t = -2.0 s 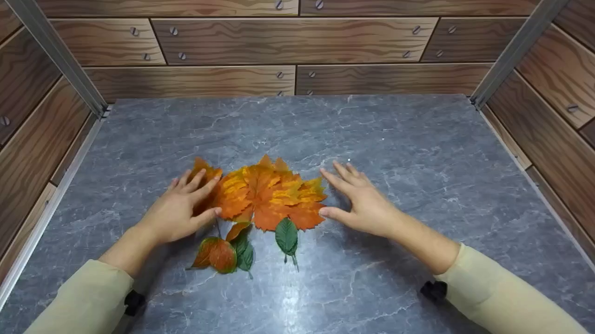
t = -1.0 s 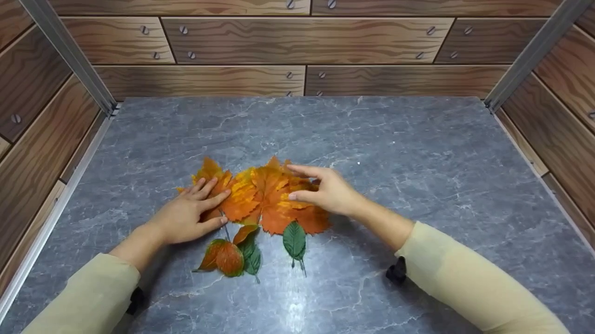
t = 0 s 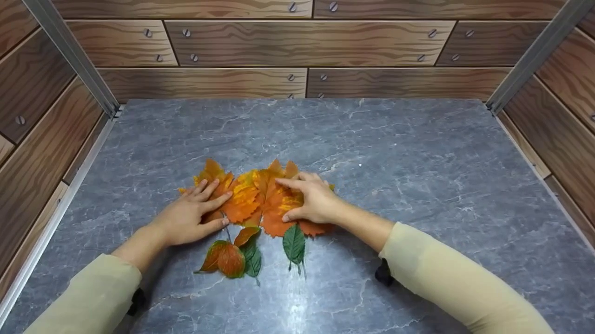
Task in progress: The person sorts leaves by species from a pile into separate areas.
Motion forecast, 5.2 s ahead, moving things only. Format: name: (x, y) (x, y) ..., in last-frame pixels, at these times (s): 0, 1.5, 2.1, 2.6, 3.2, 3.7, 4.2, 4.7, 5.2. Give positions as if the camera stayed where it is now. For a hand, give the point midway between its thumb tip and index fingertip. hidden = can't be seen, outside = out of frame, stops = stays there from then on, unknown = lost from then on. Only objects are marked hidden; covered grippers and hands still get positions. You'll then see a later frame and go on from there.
large orange maple leaf: (271, 197) (272, 200) (267, 195) (267, 191) (271, 183) (291, 143) (361, 110) (402, 124) (407, 137)
right hand: (288, 203) (292, 196) (295, 176) (288, 188) (290, 176) (315, 146) (384, 119) (422, 126) (430, 140)

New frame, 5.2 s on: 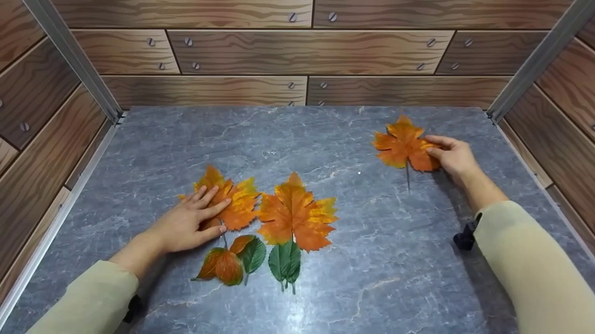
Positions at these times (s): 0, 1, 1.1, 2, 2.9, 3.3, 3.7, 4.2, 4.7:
right hand: (429, 148) (444, 141) (445, 137) (345, 180) (317, 216) (317, 217) (317, 216) (320, 213) (323, 207)

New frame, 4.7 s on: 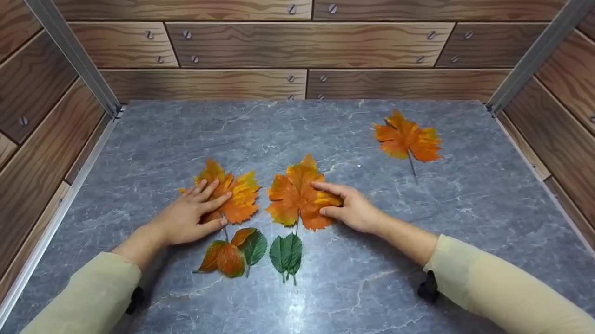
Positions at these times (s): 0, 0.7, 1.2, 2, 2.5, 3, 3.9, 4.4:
large orange maple leaf: (301, 195) (317, 179) (329, 156) (342, 138) (347, 138) (345, 137) stops
right hand: (323, 200) (338, 181) (356, 153) (369, 141) (374, 140) (373, 138) (370, 139) (368, 154)

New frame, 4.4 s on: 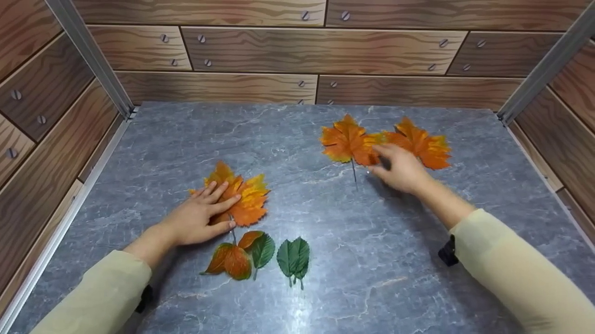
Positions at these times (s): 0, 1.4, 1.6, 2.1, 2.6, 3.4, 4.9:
large orange maple leaf: (231, 196) (231, 196) (231, 196) (231, 199) (229, 197) (220, 185) (279, 125)

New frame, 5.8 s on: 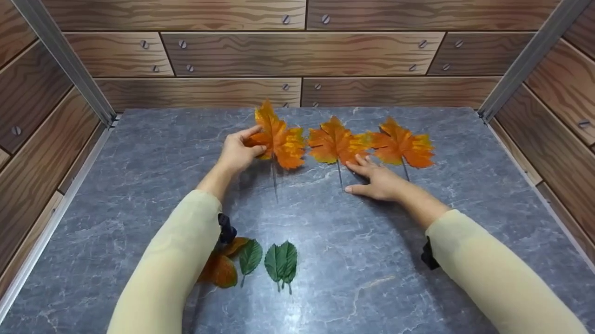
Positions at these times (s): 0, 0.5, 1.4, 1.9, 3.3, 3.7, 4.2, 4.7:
small orange-green oval leaf: (210, 267) (210, 267) (210, 267) (210, 267) (204, 269) (200, 250) (201, 215) (202, 198)
left hand: (275, 142) (273, 145) (258, 142) (239, 163) (224, 259) (216, 242) (213, 211) (213, 194)

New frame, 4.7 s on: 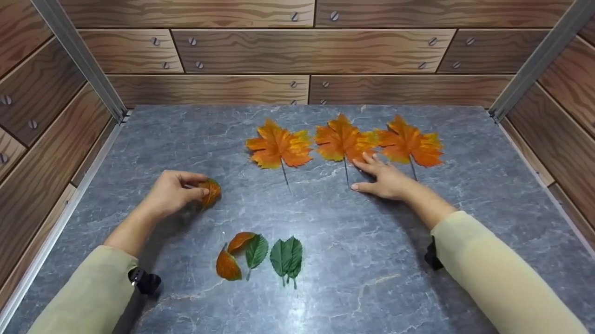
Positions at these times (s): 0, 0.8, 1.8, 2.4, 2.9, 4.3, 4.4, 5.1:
left hand: (220, 190) (221, 189) (220, 191) (218, 204) (236, 242) (243, 259) stops

